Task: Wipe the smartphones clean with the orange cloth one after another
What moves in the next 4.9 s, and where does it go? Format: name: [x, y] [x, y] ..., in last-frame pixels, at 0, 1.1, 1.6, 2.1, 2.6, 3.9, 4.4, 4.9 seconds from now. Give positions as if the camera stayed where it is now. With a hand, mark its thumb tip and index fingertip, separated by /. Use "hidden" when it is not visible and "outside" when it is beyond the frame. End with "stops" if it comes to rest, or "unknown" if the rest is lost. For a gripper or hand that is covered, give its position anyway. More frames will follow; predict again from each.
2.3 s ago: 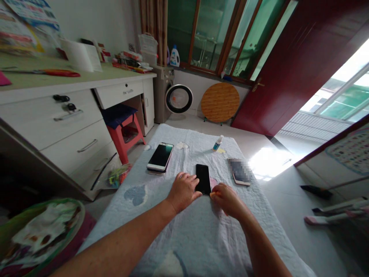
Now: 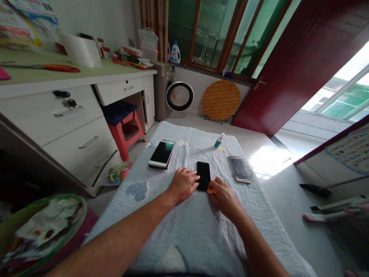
orange cloth: [210, 191] [211, 175] [208, 190] hidden hidden [207, 177] [211, 169] [211, 168]
left hand: [199, 185]/[201, 179] [202, 190]/[202, 178] [202, 190]/[201, 176] [200, 189]/[196, 164] [202, 193]/[198, 163] [204, 193]/[203, 173] [203, 190]/[205, 181] [204, 190]/[205, 182]
right hand: [213, 191]/[209, 192] [213, 174]/[210, 176] [210, 192]/[208, 195] [201, 167]/[198, 170] [197, 169]/[196, 174] [209, 178]/[205, 182] [212, 170]/[208, 171] [202, 164]/[200, 167]

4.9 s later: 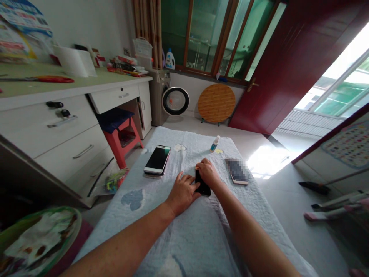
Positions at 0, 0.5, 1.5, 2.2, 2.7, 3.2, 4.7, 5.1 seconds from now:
silver iPhone with black screen: [202, 182] [203, 180] [203, 178] [192, 176] [197, 178] stops
orange cloth: [207, 171] [207, 169] [215, 183] [203, 185] [207, 180] [200, 180] [201, 177] [200, 183]
left hand: [201, 194]/[202, 186] [201, 194]/[201, 185] [200, 193]/[201, 182] [196, 186]/[194, 168] [196, 192]/[195, 172] [197, 194]/[197, 175] [202, 197]/[196, 184] [201, 196]/[195, 184]
right hand: [198, 167]/[196, 171] [209, 169]/[208, 173] [212, 176]/[211, 177] [201, 181]/[197, 177] [204, 177]/[203, 178] [203, 180]/[199, 181] [201, 177]/[198, 179] [202, 185]/[198, 186]

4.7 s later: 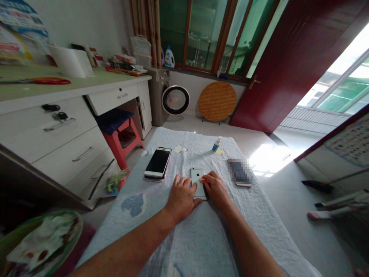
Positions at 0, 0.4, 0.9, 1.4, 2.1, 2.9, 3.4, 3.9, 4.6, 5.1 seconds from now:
orange cloth: [202, 180] [201, 187] [207, 195] [197, 191] [197, 168] [193, 168] [191, 167] [197, 175] [207, 188] [201, 177]
right hand: [203, 180]/[200, 182] [204, 188]/[200, 189] [210, 196]/[206, 198] [199, 193]/[196, 195] [199, 167]/[198, 170] [204, 167]/[203, 169] [192, 166]/[192, 168] [202, 166]/[202, 168] [208, 188]/[208, 192] [208, 179]/[207, 183]

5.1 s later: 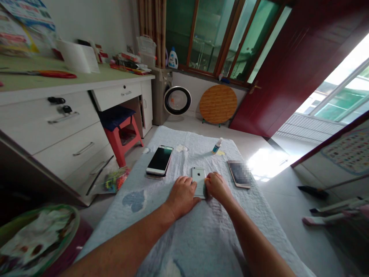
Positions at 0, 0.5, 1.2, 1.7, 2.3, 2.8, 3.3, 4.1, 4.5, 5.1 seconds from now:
silver iPhone with black screen: [199, 182] [200, 182] [201, 190] [200, 184] stops
orange cloth: [202, 176] [197, 167] [194, 167] [192, 168] [197, 179] [195, 167] [198, 172] [200, 173] [200, 172] [204, 192]
right hand: [208, 179]/[207, 182] [199, 166]/[198, 168] [193, 182]/[189, 182] [193, 167]/[190, 170] [198, 180]/[195, 183] [195, 168]/[195, 171] [199, 171]/[198, 175] [201, 173]/[200, 177] [200, 172]/[199, 175] [205, 195]/[203, 199]

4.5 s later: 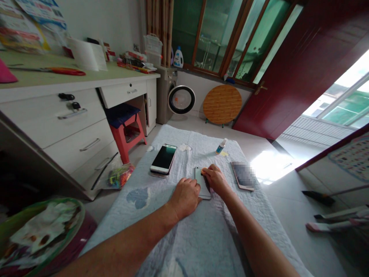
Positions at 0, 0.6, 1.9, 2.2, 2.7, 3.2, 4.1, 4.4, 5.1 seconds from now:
orange cloth: [203, 172] [207, 193] hidden hidden hidden [197, 166] [199, 172] [196, 179] [207, 170]
right hand: [204, 172]/[202, 175] [208, 195]/[206, 199] [196, 182]/[192, 184] [196, 186]/[193, 188] [195, 180]/[192, 182] [199, 166]/[196, 168] [201, 175]/[198, 179] [198, 180]/[195, 183] [208, 170]/[207, 175]

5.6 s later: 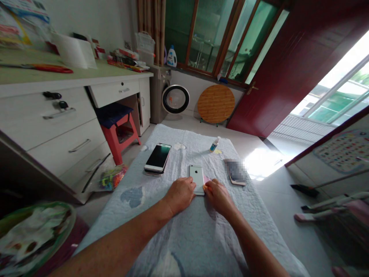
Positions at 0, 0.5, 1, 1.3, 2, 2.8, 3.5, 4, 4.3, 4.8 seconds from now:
orange cloth: [205, 188] [199, 182] [197, 173] [195, 185] [192, 188] [188, 191] [198, 199] [201, 191] [190, 188] [200, 179]
left hand: [194, 194]/[193, 192] [195, 195]/[194, 190] [190, 179]/[197, 176] [188, 179]/[195, 178] [188, 178]/[195, 177] [184, 179]/[194, 178] [192, 187]/[194, 179] [191, 184]/[195, 179] [185, 180]/[194, 179] [191, 189]/[195, 178]
right hand: [205, 187]/[205, 191] [201, 182]/[199, 185] [197, 174]/[196, 179] [196, 185]/[194, 191] [191, 186]/[188, 190] [191, 191]/[188, 197] [201, 200]/[196, 203] [203, 193]/[200, 197] [192, 190]/[190, 194] [201, 180]/[199, 183]

